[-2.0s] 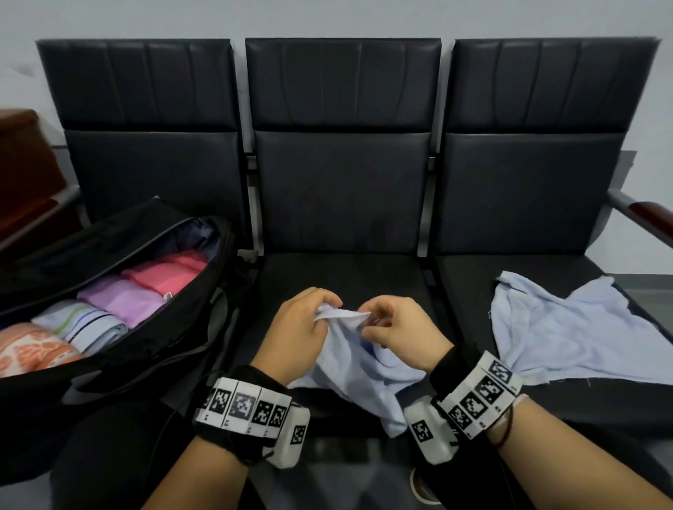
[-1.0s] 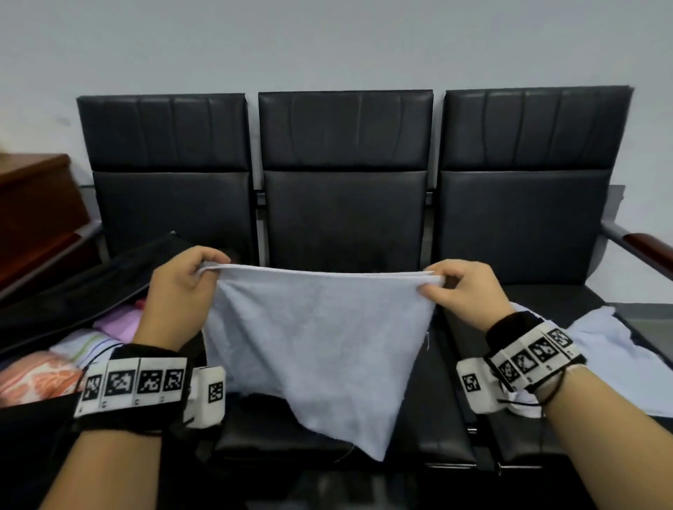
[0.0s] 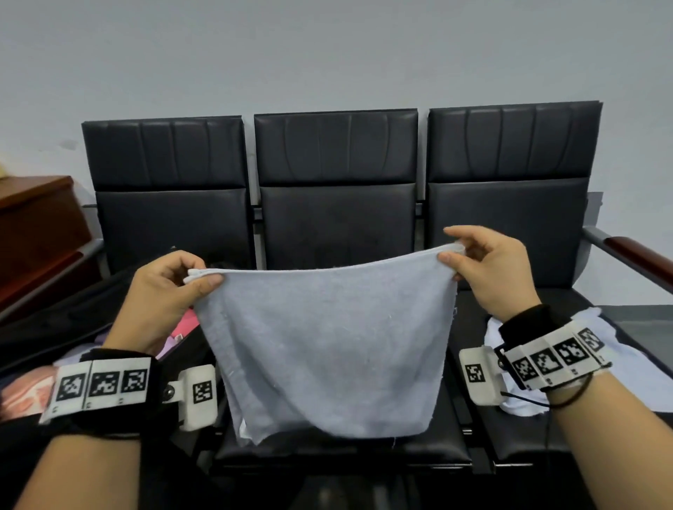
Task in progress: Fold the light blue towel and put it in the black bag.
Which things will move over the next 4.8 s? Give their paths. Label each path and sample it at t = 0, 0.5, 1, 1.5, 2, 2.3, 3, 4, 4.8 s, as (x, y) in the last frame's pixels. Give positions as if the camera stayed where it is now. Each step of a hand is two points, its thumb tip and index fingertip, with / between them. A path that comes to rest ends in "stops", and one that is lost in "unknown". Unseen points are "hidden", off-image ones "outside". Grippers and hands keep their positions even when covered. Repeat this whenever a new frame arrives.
light blue towel: (328, 347) (330, 278) (338, 389) (341, 393) (343, 389) (343, 391) (343, 391) (322, 392) (325, 387)
left hand: (220, 277)/(210, 278) (223, 247)/(219, 246) (246, 397)/(242, 396) (262, 364)/(261, 365) (275, 356)/(271, 349) (270, 395)/(273, 387) (293, 389)/(300, 384) (278, 408)/(295, 389) (305, 412)/(313, 408)
right hand: (441, 253)/(441, 238) (437, 223)/(434, 223) (428, 376)/(432, 380) (419, 354)/(420, 358) (410, 350)/(413, 341) (412, 385)/(419, 383) (391, 366)/(384, 356) (341, 431)/(328, 424) (362, 406)/(344, 400)

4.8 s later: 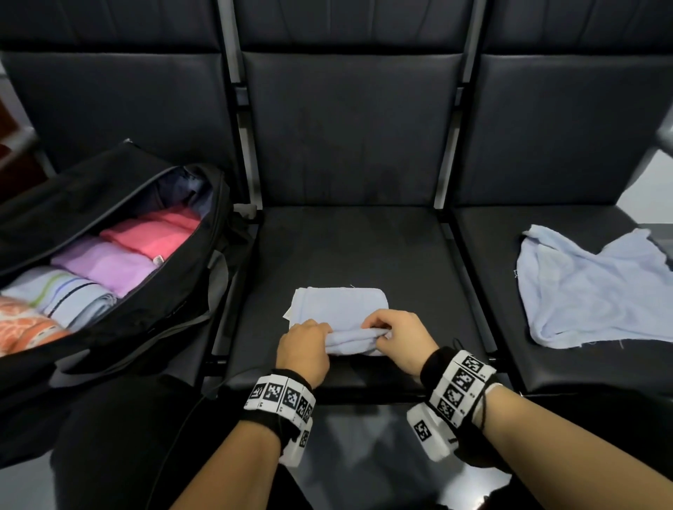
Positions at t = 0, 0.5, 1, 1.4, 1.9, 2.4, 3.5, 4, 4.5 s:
light blue towel: (341, 320) (341, 318) (358, 335) (355, 336) (355, 336) (335, 318) (151, 246) (145, 219) (167, 206)
black duffel bag: (110, 273) (110, 273) (110, 273) (110, 273) (110, 273) (110, 273) (110, 273) (68, 303) (89, 295)
left hand: (318, 346)/(327, 340) (312, 343)/(324, 338) (320, 333)/(308, 339) (316, 322)/(310, 322) (311, 329)/(304, 322) (342, 330)/(344, 298) (139, 243)/(148, 242) (141, 223)/(157, 213) (159, 207)/(148, 207)
right hand: (385, 342)/(365, 335) (385, 348)/(372, 344) (396, 321)/(399, 318) (389, 322)/(398, 317) (387, 316)/(404, 319) (336, 292)/(335, 275) (174, 183)/(173, 153) (157, 132)/(158, 138) (155, 128)/(155, 134)

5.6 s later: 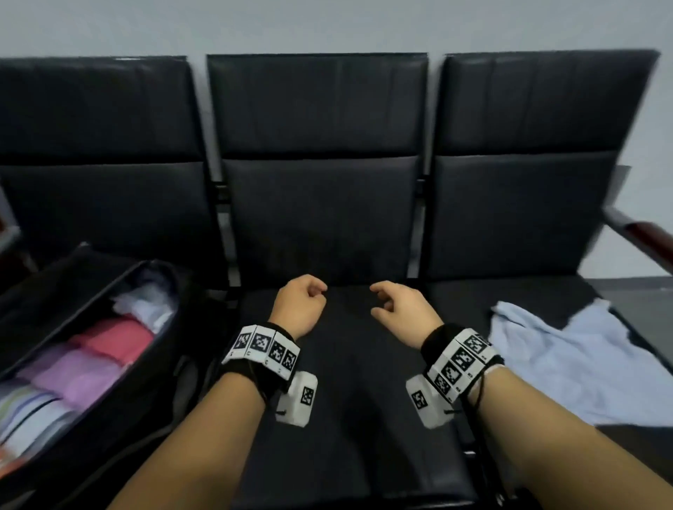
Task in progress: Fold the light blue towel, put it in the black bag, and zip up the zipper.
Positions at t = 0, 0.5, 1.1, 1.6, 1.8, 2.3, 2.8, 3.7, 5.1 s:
light blue towel: (576, 363) (582, 373) (597, 371) (452, 389) (387, 415) (337, 437) (322, 400) (316, 400) (300, 384)
left hand: (319, 298)/(328, 290) (496, 376)/(502, 371) (504, 385)/(516, 364) (380, 360)/(377, 322) (344, 399)/(345, 387) (301, 400)/(289, 411) (249, 396)/(268, 402) (218, 383)/(240, 369) (150, 345)/(157, 353)
right hand: (371, 309)/(370, 287) (529, 408)/(523, 377) (519, 357)/(521, 358) (407, 370)/(408, 367) (350, 401)/(355, 397) (310, 447)/(310, 389) (360, 375)/(348, 385) (362, 369)/(352, 380) (417, 371)/(422, 379)

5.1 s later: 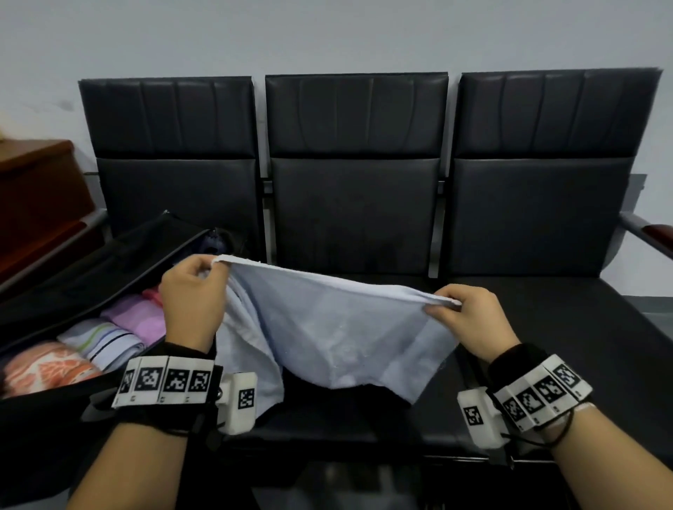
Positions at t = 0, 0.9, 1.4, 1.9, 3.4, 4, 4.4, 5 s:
light blue towel: (326, 328) (340, 372) (343, 380) (338, 381) (330, 310) (349, 293) (344, 301) (354, 388)
left hand: (221, 260)/(226, 267) (326, 302)/(333, 296) (341, 308)/(350, 301) (333, 312)/(347, 301) (180, 235)/(197, 222) (227, 216)/(238, 209) (232, 288)/(245, 284) (257, 365)/(269, 357)
right hand: (426, 307)/(429, 311) (356, 320)/(345, 324) (339, 307)/(346, 313) (338, 315)/(338, 318) (457, 234)/(457, 233) (458, 207)/(450, 212) (448, 288)/(444, 294) (436, 352)/(433, 353)

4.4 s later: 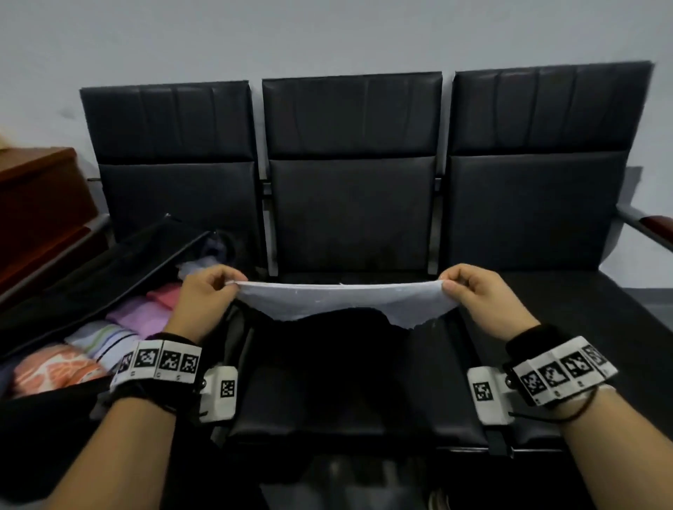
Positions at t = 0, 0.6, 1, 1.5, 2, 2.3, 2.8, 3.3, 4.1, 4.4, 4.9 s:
light blue towel: (342, 299) (354, 383) (356, 369) (354, 376) (368, 380) (342, 377) (334, 379) (328, 379) (330, 372) (331, 372) (342, 381)
left hand: (233, 288)/(246, 284) (259, 364)/(270, 356) (271, 334)/(282, 328) (275, 376)/(283, 372) (292, 379)/(304, 377) (309, 363)/(314, 365) (313, 388)/(313, 364) (288, 396)/(302, 371) (308, 393)/(318, 393) (307, 393)/(315, 394) (306, 388)/(305, 384)
right hand: (444, 284)/(440, 290) (434, 347)/(432, 348) (428, 325)/(424, 326) (426, 374)/(432, 371) (444, 361)/(437, 358) (375, 347)/(365, 334) (354, 383)/(348, 369) (353, 411)/(341, 402) (369, 401)/(348, 389) (373, 414)/(356, 402) (377, 376)/(375, 369)

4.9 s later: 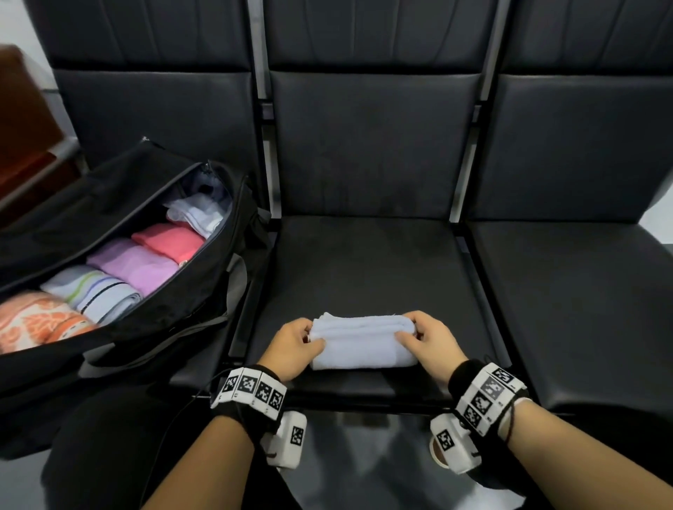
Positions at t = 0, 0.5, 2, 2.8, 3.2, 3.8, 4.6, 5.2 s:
light blue towel: (362, 341) (365, 343) (186, 258) (151, 227) (130, 228) (58, 246) stops
black duffel bag: (124, 276) (124, 276) (124, 276) (124, 276) (124, 276) (113, 285) (104, 268) (106, 258)
left hand: (320, 344)/(319, 341) (326, 332)/(317, 338) (203, 246)/(208, 245) (160, 243)/(160, 240) (143, 259)/(142, 251) outside outside outside
right hand: (399, 334)/(397, 327) (395, 336)/(403, 314) (227, 284)/(230, 251) (196, 256)/(187, 241) (185, 275)/(180, 256) (9, 366)/(10, 358) outside outside

